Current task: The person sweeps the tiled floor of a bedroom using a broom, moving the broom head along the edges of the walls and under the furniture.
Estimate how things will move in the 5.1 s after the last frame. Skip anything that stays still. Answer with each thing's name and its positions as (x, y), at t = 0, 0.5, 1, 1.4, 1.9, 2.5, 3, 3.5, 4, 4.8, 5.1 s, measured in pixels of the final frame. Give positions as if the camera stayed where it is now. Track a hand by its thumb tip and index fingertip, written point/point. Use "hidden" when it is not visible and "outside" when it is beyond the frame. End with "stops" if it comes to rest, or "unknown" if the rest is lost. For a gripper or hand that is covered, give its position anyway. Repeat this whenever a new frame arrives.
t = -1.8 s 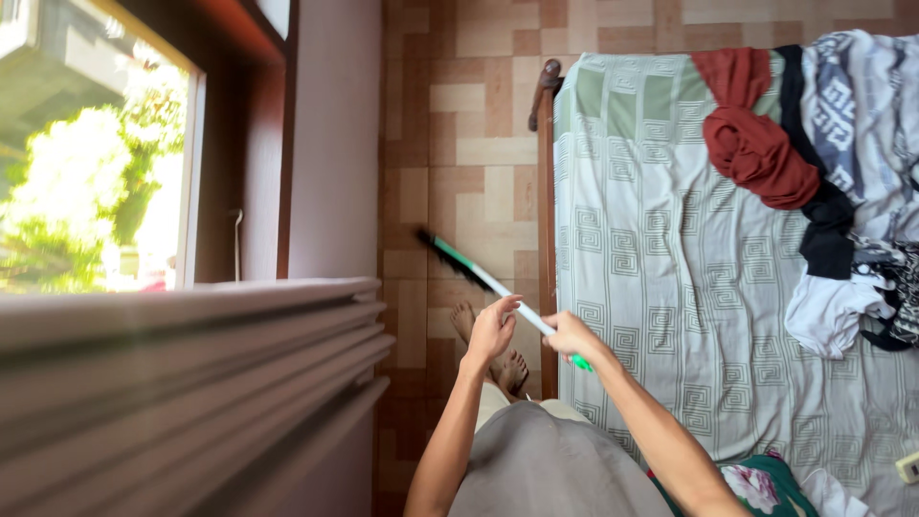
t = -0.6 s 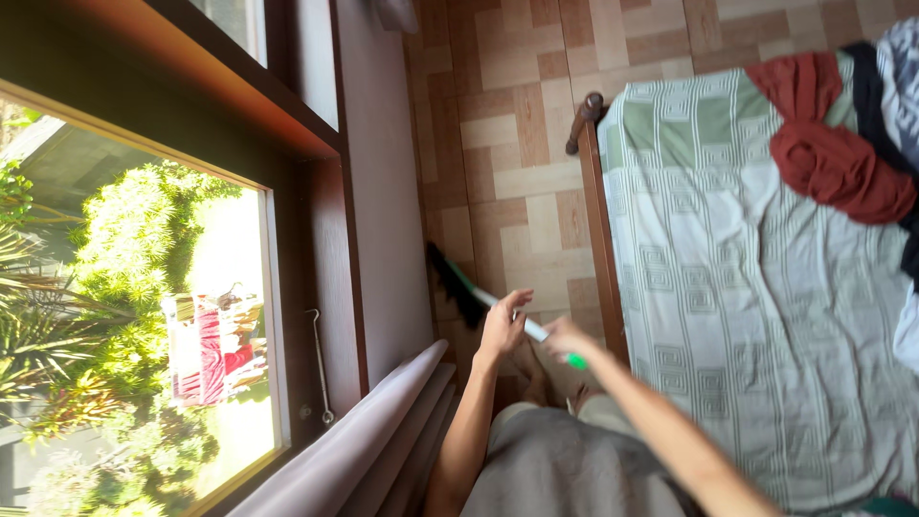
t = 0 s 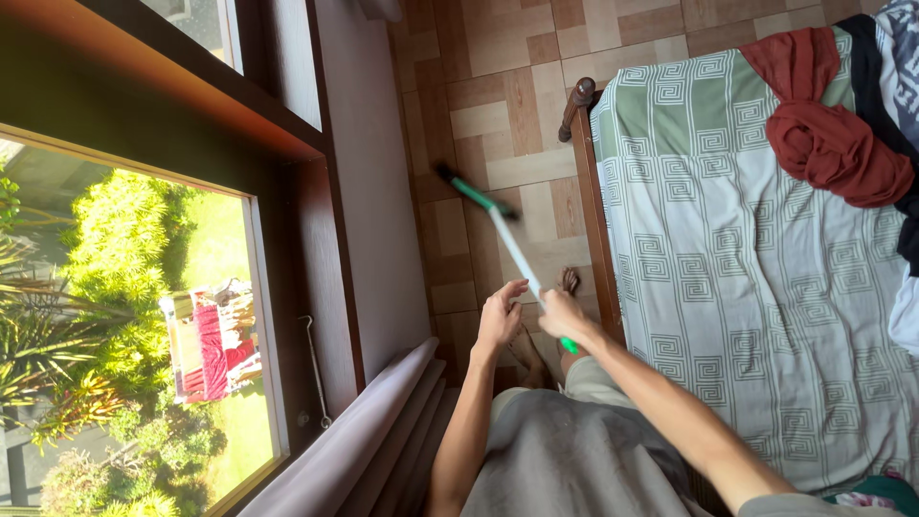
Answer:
green and white broom with black bristles: (513, 247) (534, 244) (548, 135) (558, 188) (532, 137) (461, 186) (462, 109) (466, 138) (493, 86) (554, 22) (510, 25)
left hand: (515, 306)/(524, 280) (528, 255)/(536, 230) (528, 229)/(533, 202) (539, 212)/(544, 188) (520, 216)/(521, 191) (485, 191)/(485, 165) (453, 171)/(453, 146) (452, 150)/(456, 125) (449, 139)/(454, 114) (478, 47)/(486, 24) (486, 38)/(494, 14)
right hand: (548, 313)/(543, 296) (584, 283)/(572, 275) (592, 198)/(582, 181) (610, 226)/(596, 212) (566, 186)/(563, 178) (511, 196)/(506, 199) (497, 157)/(496, 146) (513, 165)/(508, 163) (515, 138)/(513, 131) (569, 69)/(569, 68) (537, 71)/(532, 66)

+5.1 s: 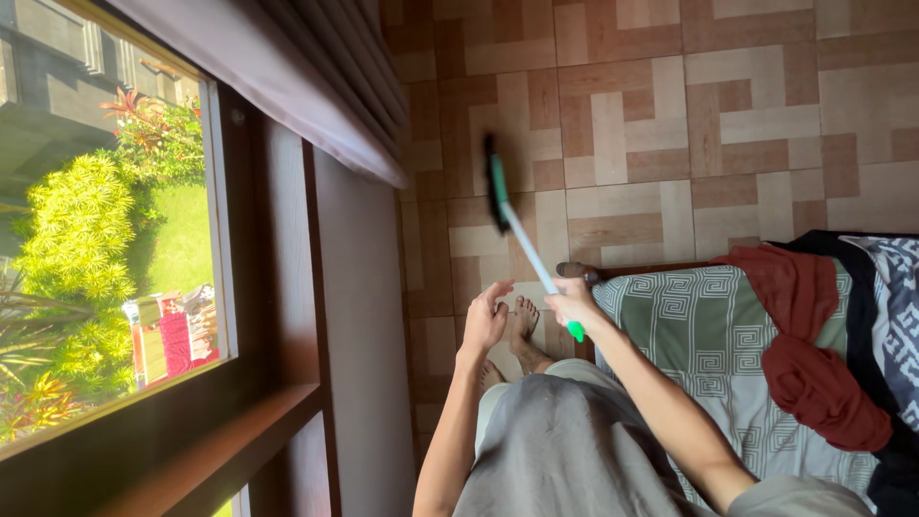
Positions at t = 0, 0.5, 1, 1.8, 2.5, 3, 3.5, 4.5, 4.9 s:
green and white broom with black bristles: (523, 240) (497, 246) (595, 213) (541, 177) (501, 144) (511, 147) (655, 124) (660, 100) (555, 52)
left hand: (501, 306)/(511, 280) (507, 288)/(517, 262) (527, 270)/(541, 247) (485, 181)/(504, 161) (483, 161)/(503, 141) (511, 151)/(530, 132) (562, 119)/(584, 100) (578, 94)/(598, 78) (538, 34)/(558, 14)
right hand: (547, 298)/(542, 284) (531, 284)/(524, 278) (584, 272)/(584, 267) (546, 225)/(545, 223) (509, 195)/(508, 188) (524, 199)/(522, 195) (612, 178)/(621, 174) (634, 147)/(634, 149) (556, 102)/(560, 101)

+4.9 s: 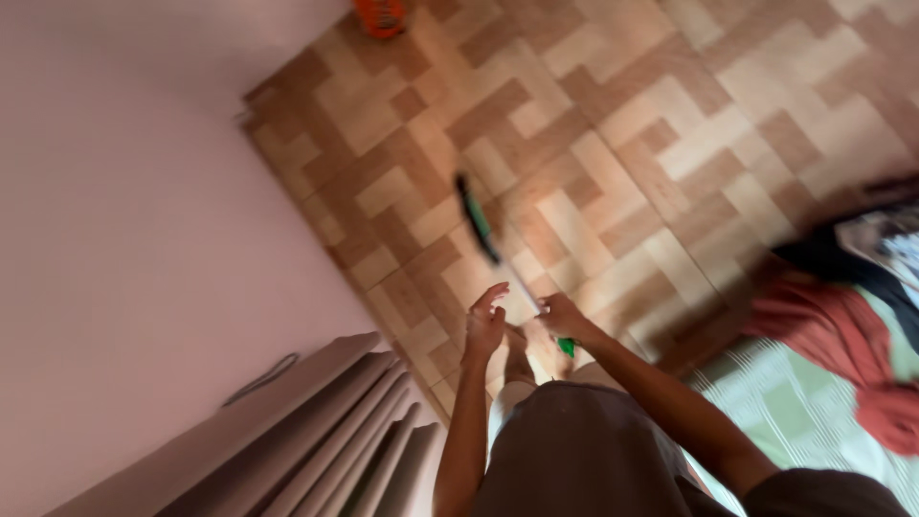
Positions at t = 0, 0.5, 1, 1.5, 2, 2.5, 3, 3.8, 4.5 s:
green and white broom with black bristles: (510, 270) (392, 289) (497, 202) (354, 246) (427, 169) (378, 185) (366, 151) (278, 165) (349, 114)
left hand: (499, 309)/(505, 284) (426, 310)/(427, 285) (410, 298)/(410, 272) (386, 262)/(380, 241) (384, 212)/(379, 189) (383, 203)/(378, 183) (349, 196)/(346, 176) (289, 184)/(289, 160) (271, 172)/(271, 149)
right hand: (538, 317)/(539, 307) (434, 307)/(434, 306) (513, 246)/(521, 247) (415, 259)/(413, 260) (473, 177)/(473, 180) (433, 199)/(429, 200) (407, 156)/(408, 157) (325, 181)/(325, 185) (368, 149)/(380, 145)

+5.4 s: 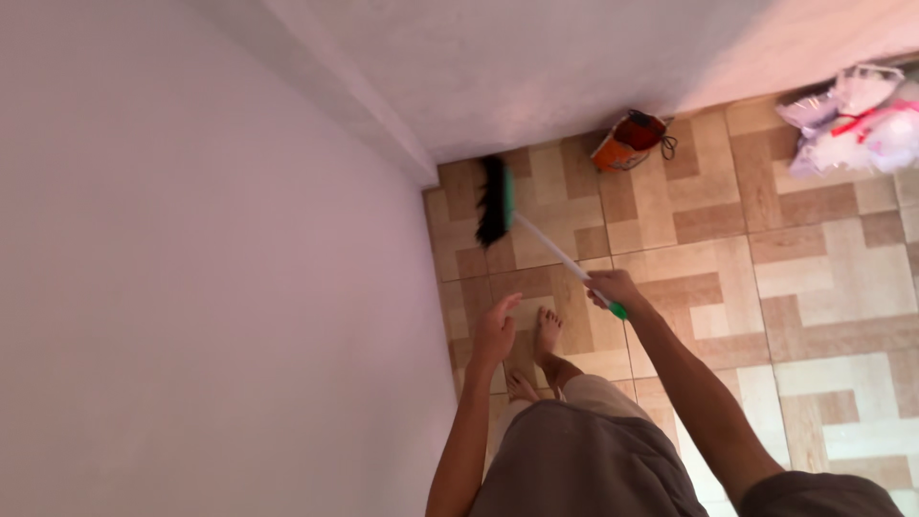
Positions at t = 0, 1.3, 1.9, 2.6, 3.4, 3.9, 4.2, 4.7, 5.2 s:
green and white broom with black bristles: (543, 240) (483, 237) (514, 239) (632, 278) (655, 276) (790, 313) (732, 240) (801, 269) (800, 228)
left hand: (507, 318)/(517, 294) (507, 284)/(506, 278) (540, 283)/(528, 286) (626, 318)/(616, 319) (673, 329)/(666, 320) (761, 362)/(749, 354) (712, 302)/(709, 302) (762, 315)/(753, 307) (785, 297)/(770, 291)
right hand: (584, 279)/(581, 276) (497, 289)/(497, 291) (525, 290)/(518, 305) (604, 309)/(604, 322) (685, 332)/(682, 350) (806, 368)/(784, 371) (764, 321)/(741, 322) (786, 296)/(783, 319) (826, 289)/(809, 291)

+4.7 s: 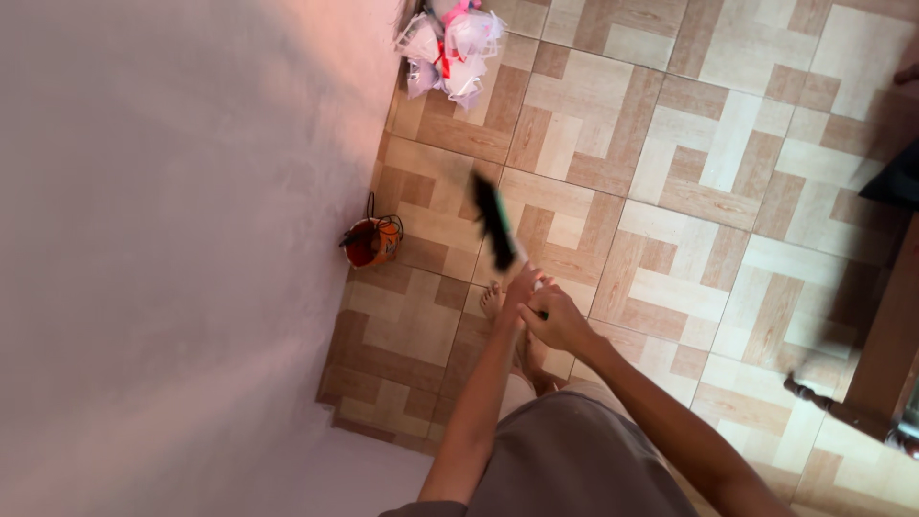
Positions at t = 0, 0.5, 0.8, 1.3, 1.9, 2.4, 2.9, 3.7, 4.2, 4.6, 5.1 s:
green and white broom with black bristles: (517, 250) (477, 245) (504, 234) (582, 157) (567, 177) (537, 142) (439, 153) (426, 129) (548, 134) (488, 161) (602, 145)
left hand: (549, 280)/(540, 280) (536, 270)/(526, 276) (554, 251)/(542, 254) (612, 204)/(595, 211) (609, 203)/(603, 206) (593, 181)/(584, 184) (487, 186)/(486, 186) (474, 188)/(472, 182) (555, 196)/(549, 192) (538, 206)/(526, 209) (609, 201)/(592, 201)
right hand: (520, 309)/(540, 319) (527, 281)/(525, 288) (539, 264)/(553, 282) (597, 222)/(605, 235) (602, 205)/(619, 218) (600, 181)/(602, 189) (472, 190)/(483, 199) (462, 183)/(478, 193) (515, 193)/(534, 205) (536, 194)/(536, 202) (594, 192)/(608, 210)

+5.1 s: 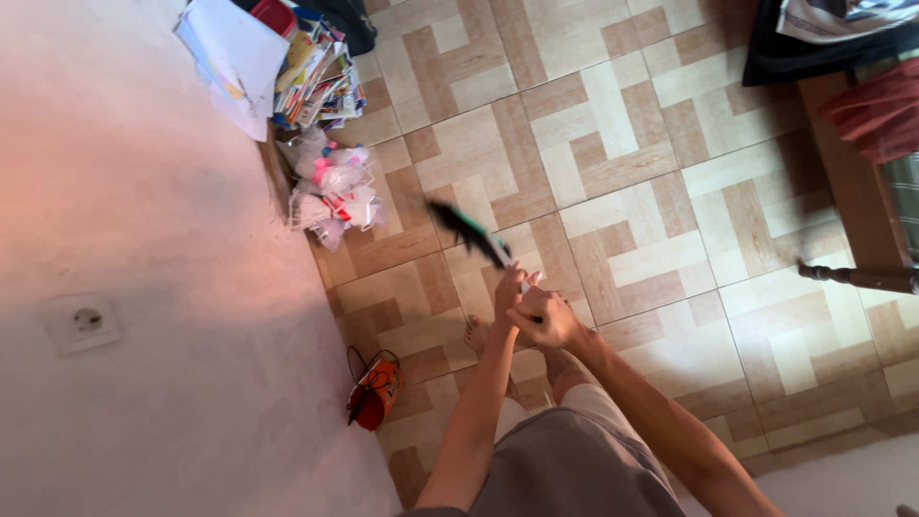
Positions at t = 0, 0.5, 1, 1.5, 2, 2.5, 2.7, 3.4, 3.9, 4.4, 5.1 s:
green and white broom with black bristles: (498, 251) (512, 308) (539, 244) (560, 272) (627, 310) (782, 368) (767, 321) (776, 273) (836, 319) (752, 169) (844, 185)
left hand: (538, 276)/(524, 284) (564, 298)/(551, 312) (568, 267)/(557, 268) (596, 304)/(591, 303) (639, 359)/(618, 352) (746, 383)/(732, 373) (747, 361)/(744, 349) (760, 335)/(751, 328) (778, 344)/(771, 336) (719, 233)/(716, 231) (799, 240)/(776, 235)
right hand: (514, 316)/(534, 323) (571, 312)/(576, 322) (562, 319)/(589, 321) (601, 347)/(608, 348) (636, 365)/(644, 388) (703, 358)/(700, 375) (714, 354)/(708, 365) (796, 345)/(787, 360) (800, 320)/(796, 339) (781, 220)/(771, 241) (844, 192)/(827, 214)

